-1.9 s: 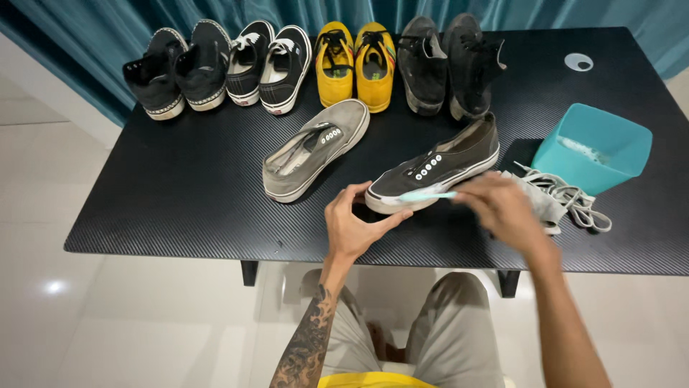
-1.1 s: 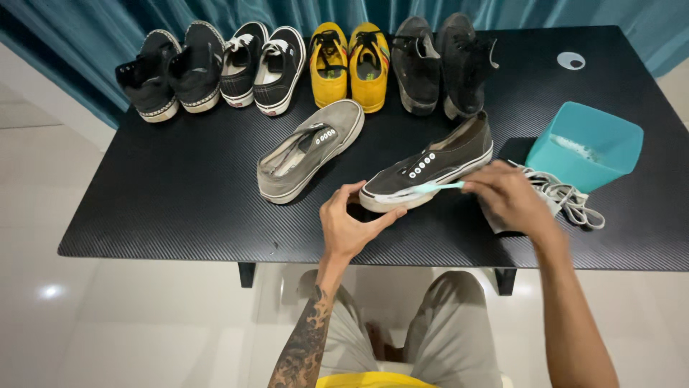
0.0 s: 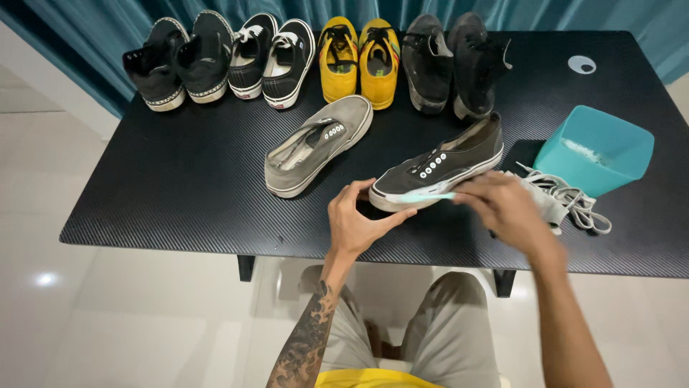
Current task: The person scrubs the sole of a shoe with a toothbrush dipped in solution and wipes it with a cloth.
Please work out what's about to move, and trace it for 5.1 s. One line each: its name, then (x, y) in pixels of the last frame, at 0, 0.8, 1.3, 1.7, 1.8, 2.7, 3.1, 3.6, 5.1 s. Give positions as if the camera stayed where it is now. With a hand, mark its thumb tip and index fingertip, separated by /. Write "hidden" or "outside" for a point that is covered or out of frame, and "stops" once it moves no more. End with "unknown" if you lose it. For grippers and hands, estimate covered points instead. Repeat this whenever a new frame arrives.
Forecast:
mint green toothbrush: (434, 196) (447, 198) (444, 198) (455, 198) (435, 199) (464, 198) (417, 199) (413, 200) (463, 197)
right hand: (454, 197)/(452, 199) (471, 205)/(470, 205) (468, 205)/(465, 202) (475, 204)/(472, 207) (458, 203)/(453, 205) (487, 204)/(483, 207) (435, 201)/(433, 207) (433, 202)/(431, 207) (486, 205)/(480, 205)

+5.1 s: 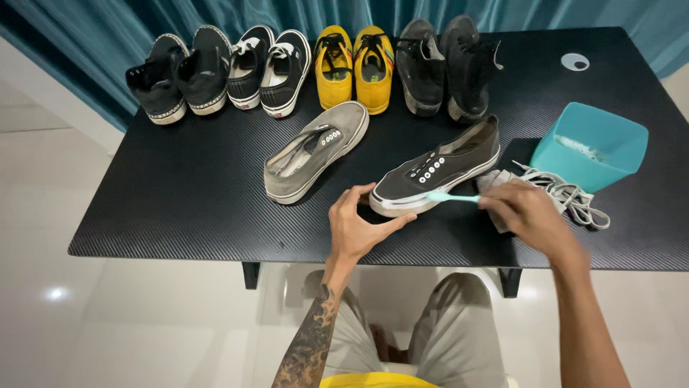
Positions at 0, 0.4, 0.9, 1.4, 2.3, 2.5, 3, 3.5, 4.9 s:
mint green toothbrush: (461, 197) (434, 203) (423, 203) (438, 201) (434, 196) (467, 191) (456, 196) (499, 186) (606, 159)
light gray cloth: (508, 195) (508, 195) (508, 195) (508, 195) (508, 195) (508, 195) (508, 195) (508, 195) (423, 191)
right hand: (483, 204)/(477, 204) (461, 207)/(457, 211) (445, 206)/(443, 212) (462, 205)/(458, 208) (448, 196)/(446, 205) (486, 196)/(483, 200) (475, 200)/(472, 205) (524, 195)/(516, 199) (465, 205)/(451, 180)

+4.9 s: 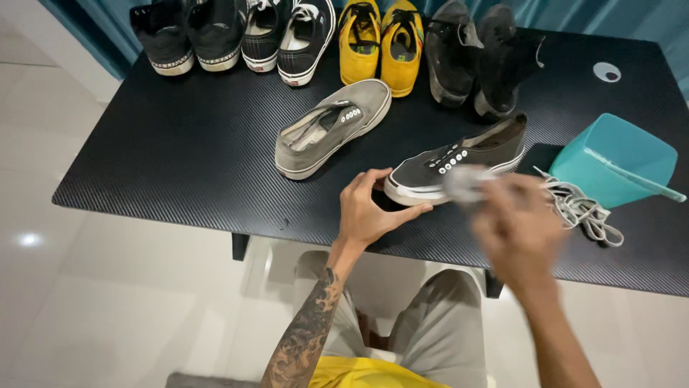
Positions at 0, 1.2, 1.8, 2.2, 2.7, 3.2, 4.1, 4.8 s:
light gray cloth: (474, 186) (467, 199) (470, 207) (431, 200) (503, 230) (518, 234) stops
left hand: (426, 208)/(391, 174) (425, 209)/(394, 169) (428, 211)/(396, 172) (422, 213)/(397, 173) (429, 213)/(400, 175) (435, 217)/(402, 178) (461, 228)/(428, 170) (452, 220)/(412, 158)
right hand: (491, 206)/(484, 178) (464, 217)/(457, 207) (474, 204)/(477, 184) (439, 209)/(427, 193) (512, 222)/(506, 203) (439, 165)/(466, 158) (466, 152)/(469, 159) (634, 176)/(632, 174)

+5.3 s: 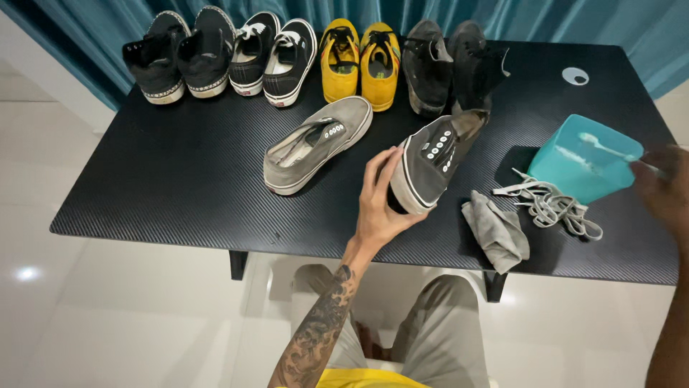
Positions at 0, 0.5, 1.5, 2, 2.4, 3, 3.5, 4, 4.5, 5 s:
dark gray laceless sneaker: (436, 160) (429, 158) (438, 163) (447, 162) (428, 155) (440, 172) stops
mint green toothbrush: (622, 155) (472, 157) (438, 180) (461, 162) (463, 164) (413, 206) (436, 187) (448, 180) (440, 192) (459, 174)
left hand: (430, 204)/(400, 152) (428, 203)/(389, 152) (427, 210)/(401, 162) (424, 211)/(407, 159) (415, 195)/(371, 146) (399, 213)/(380, 185) (398, 212)/(383, 188) stops
right hand: (633, 160)/(648, 153) (500, 176)/(490, 168) (474, 184)/(459, 176) (486, 178)/(482, 169) (487, 182)/(477, 179) (432, 224)/(432, 215) (458, 204)/(457, 204) (474, 199)/(474, 192) (465, 212)/(464, 211) (482, 198)/(478, 195)

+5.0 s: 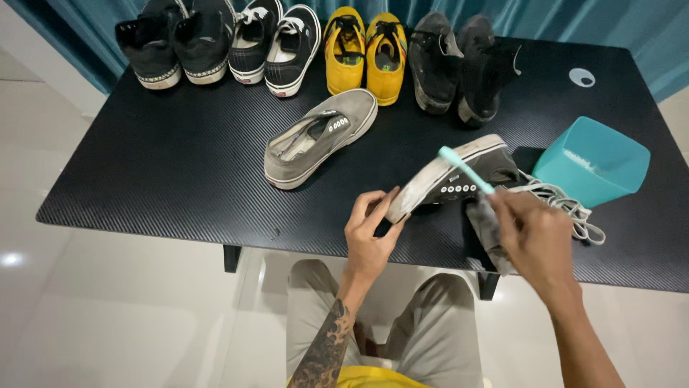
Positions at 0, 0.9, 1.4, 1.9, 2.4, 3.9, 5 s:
mint green toothbrush: (472, 175) (453, 194) (458, 189) (489, 169) (464, 180) (430, 215) (439, 204)
right hand: (494, 200)/(489, 197) (467, 217)/(469, 225) (473, 215)/(474, 217) (505, 195)/(506, 193) (481, 203)/(481, 211) (454, 232)/(454, 225) (463, 228)/(461, 217)

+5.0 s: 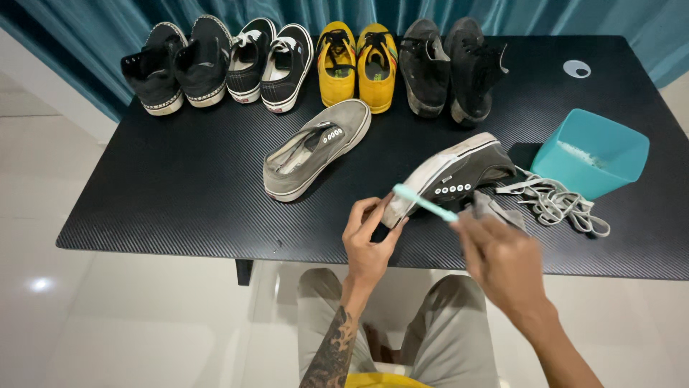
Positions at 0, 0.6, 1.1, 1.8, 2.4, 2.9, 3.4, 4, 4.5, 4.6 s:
mint green toothbrush: (432, 207) (431, 209) (438, 202) (462, 180) (436, 200) (446, 193) (437, 201) (470, 176) stops
right hand: (456, 229)/(454, 218) (454, 230)/(456, 232) (460, 224)/(459, 231) (484, 203)/(478, 206) (460, 221)/(457, 222) (467, 215)/(467, 218) (463, 224)/(459, 216) (490, 198)/(484, 200) (491, 194)/(491, 194) (484, 199)/(484, 203)

